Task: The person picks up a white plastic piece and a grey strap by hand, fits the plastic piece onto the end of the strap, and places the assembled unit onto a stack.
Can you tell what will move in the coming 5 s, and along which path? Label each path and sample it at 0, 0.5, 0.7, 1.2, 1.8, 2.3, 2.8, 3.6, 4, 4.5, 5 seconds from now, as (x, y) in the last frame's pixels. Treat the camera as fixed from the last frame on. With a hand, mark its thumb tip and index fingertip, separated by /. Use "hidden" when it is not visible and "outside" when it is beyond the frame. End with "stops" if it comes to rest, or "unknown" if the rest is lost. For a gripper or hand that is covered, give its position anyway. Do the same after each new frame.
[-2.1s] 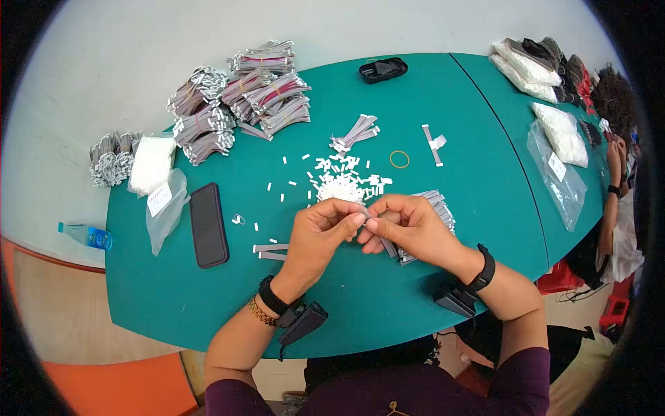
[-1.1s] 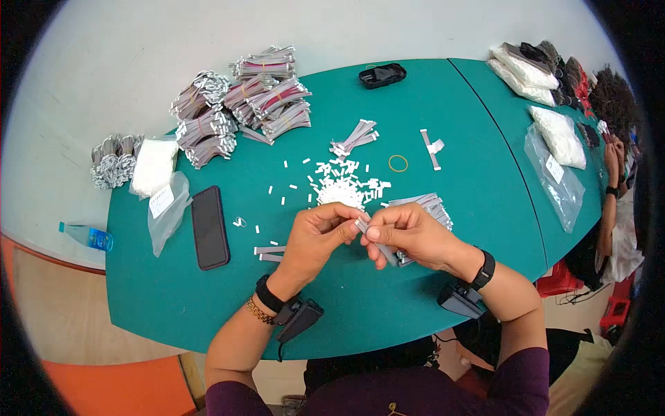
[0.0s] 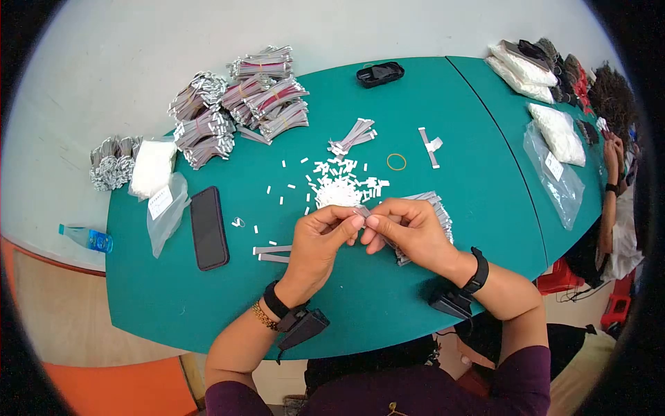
grey ribbon strap: (374, 224) (380, 228) (382, 228) (392, 228) (388, 235) (380, 237) (373, 232) stops
left hand: (358, 219)/(363, 215) (358, 216)/(366, 213) (360, 214)/(367, 211) (368, 212)/(373, 206) (368, 221)/(370, 214) (360, 225)/(366, 220) stops
right hand: (373, 218)/(367, 227) (377, 214)/(367, 222) (378, 214)/(369, 219) (386, 213)/(375, 214) (382, 223)/(375, 230) (373, 229)/(370, 239) (371, 237)/(370, 247) (371, 237)/(370, 247) (371, 237)/(371, 246) (370, 237)/(368, 246) (375, 229)/(369, 235)

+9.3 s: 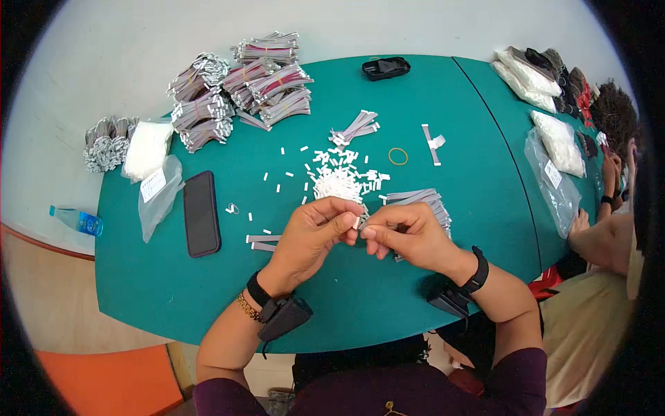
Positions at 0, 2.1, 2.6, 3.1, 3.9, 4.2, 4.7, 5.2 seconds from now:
left hand: (352, 216)/(359, 210) (354, 221)/(364, 217) (355, 222)/(365, 218) (359, 224)/(366, 218) (361, 224)/(365, 217) (360, 223)/(365, 218) (352, 208)/(364, 216) (362, 223)/(354, 239)

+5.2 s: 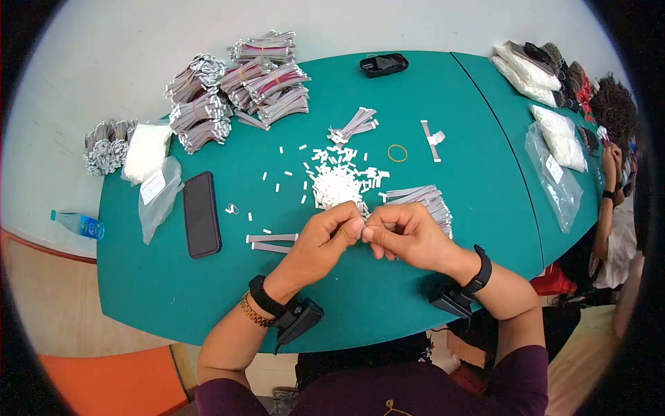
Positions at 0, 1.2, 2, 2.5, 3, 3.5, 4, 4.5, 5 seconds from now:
grey ribbon strap: (367, 227) (367, 222) (366, 222) (386, 194) (389, 194) (372, 222) (373, 228) stops
small white plastic connector: hidden hidden hidden (369, 216) (380, 229) (385, 252) (383, 255) stops
left hand: (361, 221)/(354, 237) (362, 219)/(357, 236) (361, 219)/(352, 231) (362, 219)/(360, 225) (378, 233)/(375, 235) (359, 218)/(361, 213) (357, 220)/(361, 217) (355, 216)/(360, 215) (355, 217)/(356, 211)
right hand: (367, 232)/(372, 245) (365, 229)/(371, 242) (369, 228)/(372, 241) (401, 178)/(392, 184) (392, 187)/(374, 196) (371, 217)/(364, 236) (371, 222)/(361, 238) (371, 221)/(362, 237) (367, 225)/(359, 242)

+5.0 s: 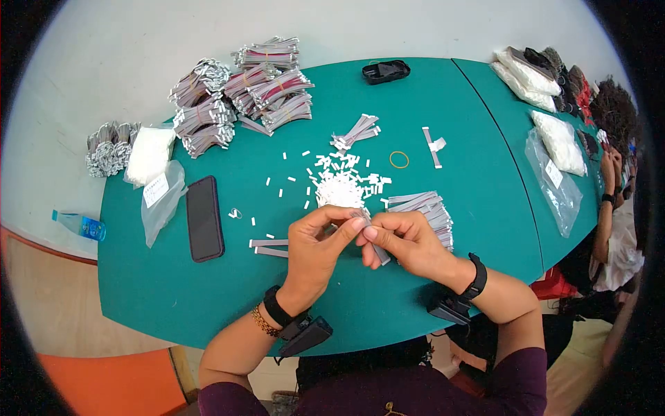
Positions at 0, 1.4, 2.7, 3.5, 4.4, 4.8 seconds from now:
right hand: (370, 230)/(362, 247) (368, 231)/(364, 244) (372, 221)/(367, 231) stops

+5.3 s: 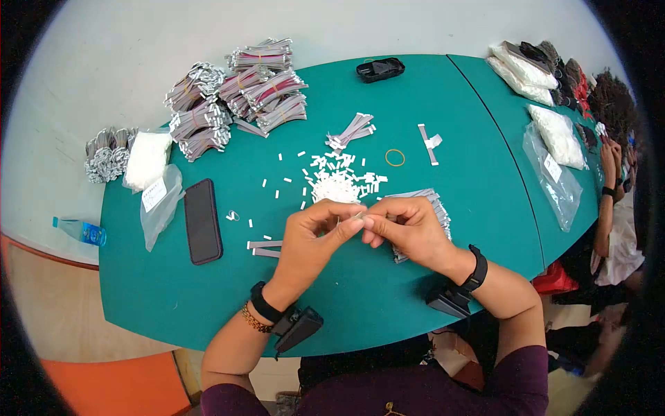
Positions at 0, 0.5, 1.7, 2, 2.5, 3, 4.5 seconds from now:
left hand: (356, 220)/(359, 211) (331, 229)/(332, 223) (344, 216)/(353, 210) (348, 219)/(357, 213) stops

